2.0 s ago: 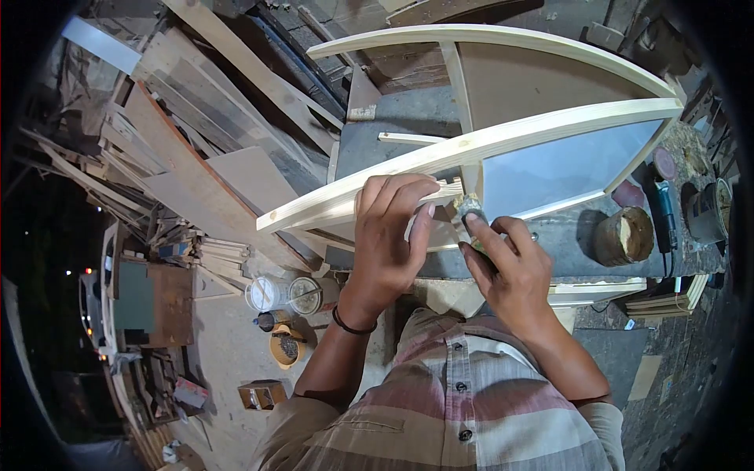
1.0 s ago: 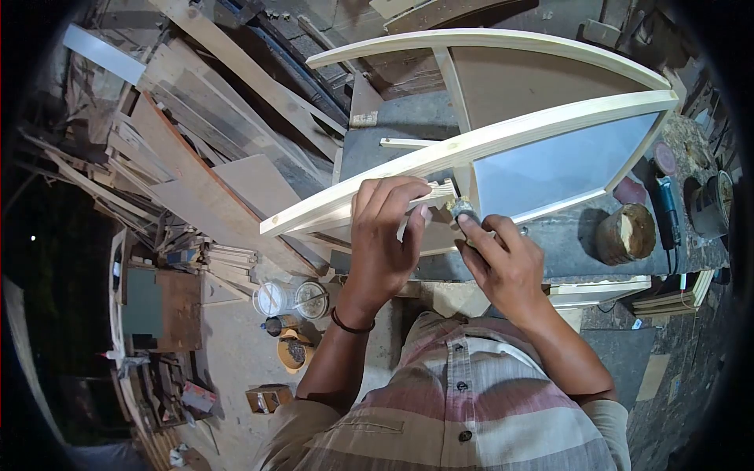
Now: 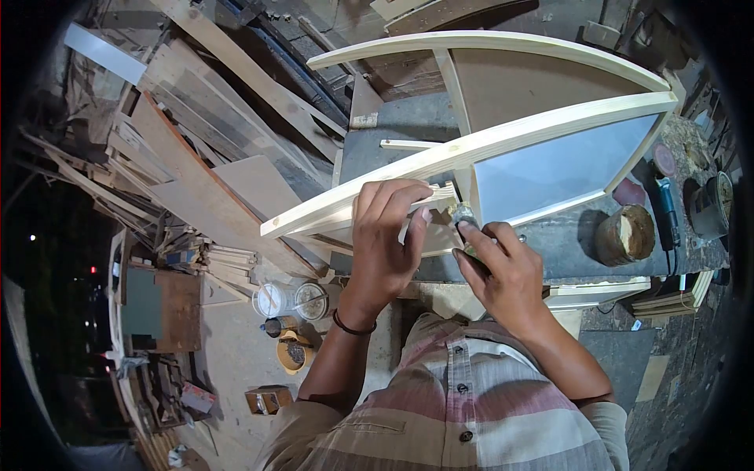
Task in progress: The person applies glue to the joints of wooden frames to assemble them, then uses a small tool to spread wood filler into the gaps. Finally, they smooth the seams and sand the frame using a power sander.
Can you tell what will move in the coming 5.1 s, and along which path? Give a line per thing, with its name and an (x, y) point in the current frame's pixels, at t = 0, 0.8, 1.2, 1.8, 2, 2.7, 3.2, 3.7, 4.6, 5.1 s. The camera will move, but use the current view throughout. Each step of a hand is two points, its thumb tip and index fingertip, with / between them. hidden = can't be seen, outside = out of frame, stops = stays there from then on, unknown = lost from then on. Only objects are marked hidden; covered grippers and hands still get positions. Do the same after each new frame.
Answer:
small wood-framed brown cabinet door: (426, 219) (421, 225) (422, 223) (446, 228) (446, 230) (441, 234) (440, 232) (446, 231) (398, 232) (398, 232)
small green-handled putty knife: (465, 223) (499, 212) (516, 242) (527, 265) (517, 270) (490, 248) (490, 251) (500, 255) (500, 315) (481, 393)
left hand: (420, 211)/(426, 190) (456, 212)/(449, 186) (455, 195)/(441, 187) (466, 208)/(451, 190) (465, 205)/(447, 191) (444, 211)/(432, 191) (442, 208)/(431, 190) (448, 222)/(434, 190) (391, 372)/(391, 373) (409, 424)/(403, 421)
right hand: (463, 257)/(464, 226) (494, 238)/(500, 205) unknown

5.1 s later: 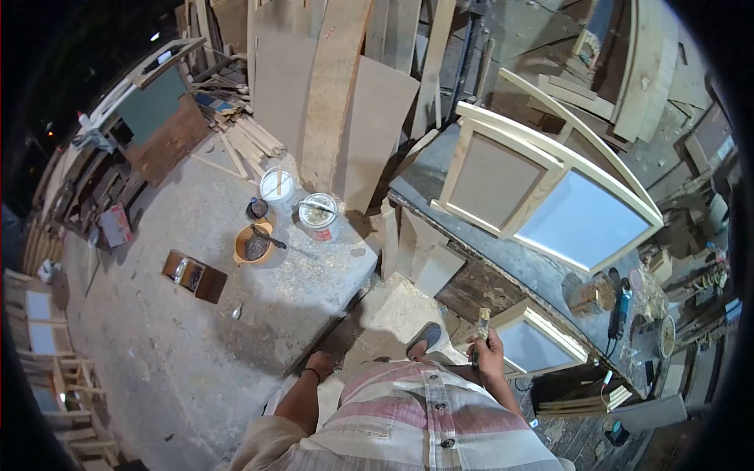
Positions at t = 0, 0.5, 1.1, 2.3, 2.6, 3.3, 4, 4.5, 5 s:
small green-handled putty knife: (483, 327) (519, 356) (594, 378) (652, 338) (655, 338) (664, 332) (663, 333) (653, 338) (668, 278)
left hand: (339, 368)/(331, 364) (366, 375)/(360, 374) (507, 347)/(500, 341) (525, 401)/(515, 400) (517, 404)/(508, 404) (510, 405)/(502, 405) (512, 409)/(503, 410) (633, 266)/(628, 258) (647, 185)/(634, 175)
right hand: (475, 336)/(475, 332) (514, 365)/(512, 356) (594, 384)/(592, 375) (649, 341)/(651, 340) (655, 340)/(656, 341) (663, 333)/(664, 330) (664, 332)/(665, 332) (652, 344)/(655, 339) (670, 285)/(669, 276)

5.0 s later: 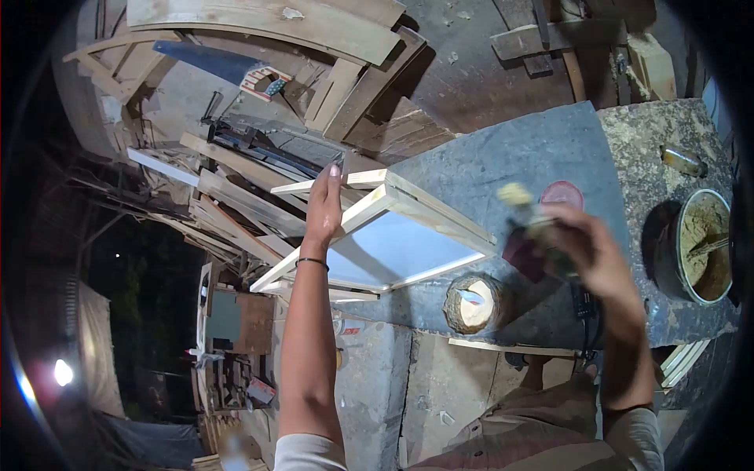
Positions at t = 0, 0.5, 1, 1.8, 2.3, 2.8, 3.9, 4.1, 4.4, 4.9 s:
small green-handled putty knife: (536, 221) (420, 204) (425, 208) (423, 206) (418, 204) (418, 211) (494, 186) (533, 214) (542, 235) (708, 240)
right hand: (557, 231)/(542, 209) (431, 217)/(419, 200) (440, 221)/(426, 202) (437, 215)/(419, 203) (425, 222)/(414, 197) (421, 227)/(411, 202) (497, 201)/(493, 182) (535, 228)/(533, 210) (545, 247)/(539, 232) (703, 263)/(710, 244)

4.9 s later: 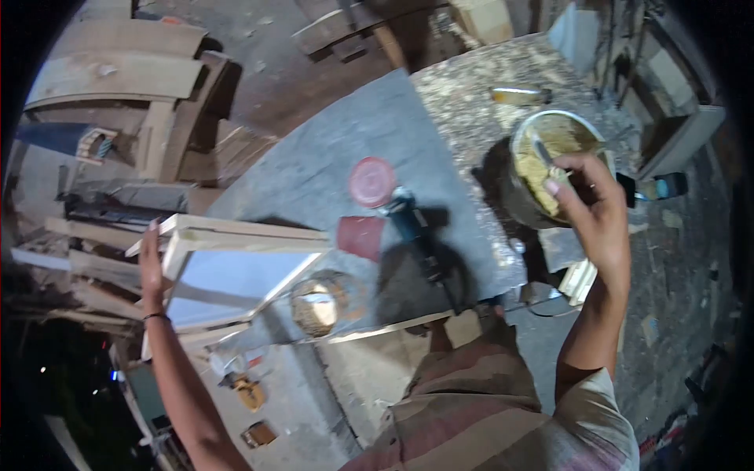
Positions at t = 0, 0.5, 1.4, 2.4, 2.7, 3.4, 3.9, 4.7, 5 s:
curved wooden cabinet frame with pale blue panel: (218, 280) (218, 280) (218, 280) (218, 280) (218, 280) (221, 265) (191, 263) (118, 239) (136, 241)
small wood-framed brown cabinet door: (206, 338) (206, 338) (206, 338) (206, 338) (206, 338) (206, 338) (186, 338) (131, 344) (124, 343)
left hand: (152, 229)/(157, 221) (155, 226)/(160, 224) (238, 336)/(220, 329) (269, 427)/(267, 423) (173, 393)/(169, 386) (155, 320)/(154, 310) (112, 319)/(115, 309) (94, 310)/(98, 299) (133, 306)/(141, 291)
right hand: (549, 189)/(555, 166) (558, 187)/(566, 178) (500, 329)/(502, 322) (277, 413)/(273, 404) (266, 381)/(262, 376) (287, 286)/(292, 286) (248, 284)/(249, 272) (43, 256)/(49, 231) (70, 296)/(67, 279)

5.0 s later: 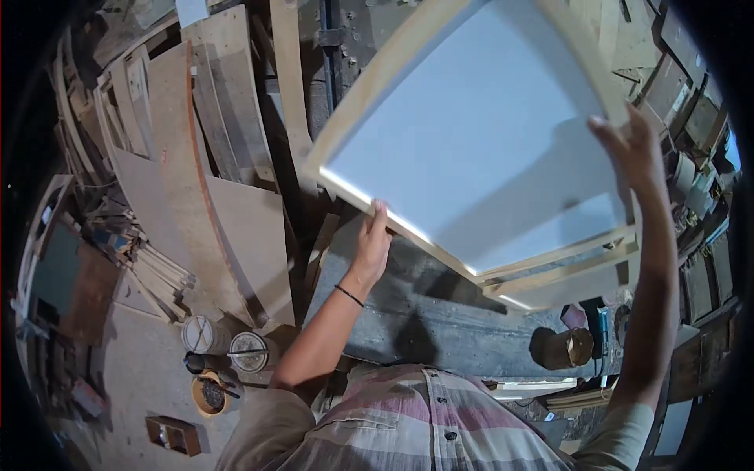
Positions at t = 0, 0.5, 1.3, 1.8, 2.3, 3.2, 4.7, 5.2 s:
curved wooden cabinet frame with pale blue panel: (501, 171) (448, 240) (496, 279) stops
small wood-framed brown cabinet door: (571, 283) (528, 300) (550, 319) stops
left hand: (381, 203)/(392, 199) (364, 276)/(392, 276) (402, 342)/(410, 333) (406, 348)/(407, 344) (349, 377)/(346, 376) (606, 382)/(608, 373) (575, 247)/(571, 238) (566, 261)/(565, 244)
right hand: (592, 117)/(596, 109) (439, 222)/(463, 200) (422, 265)/(434, 238) (555, 369)/(565, 360) (577, 446)/(581, 442) (600, 375)/(601, 372) (566, 357)/(568, 352) (618, 320)/(618, 317)

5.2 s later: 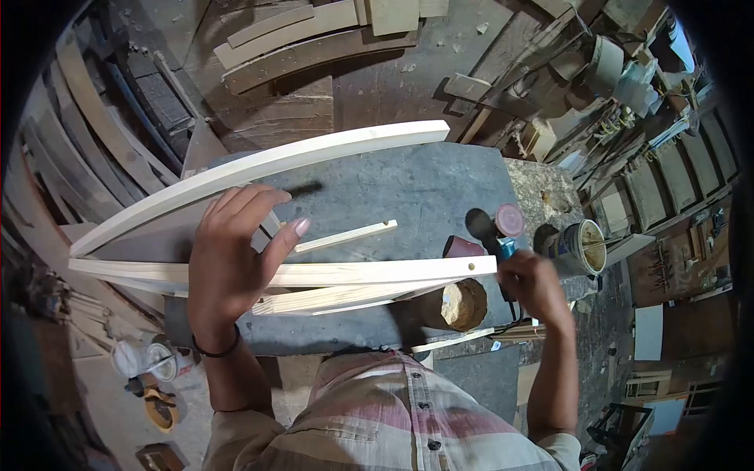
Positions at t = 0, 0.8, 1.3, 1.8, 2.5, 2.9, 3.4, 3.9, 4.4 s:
right hand: (501, 280)/(499, 273) (483, 276)/(479, 257) (482, 278)/(478, 259) (492, 284)/(492, 256) (478, 301)/(481, 271) (475, 297)/(479, 266) (466, 302)/(467, 264) stops

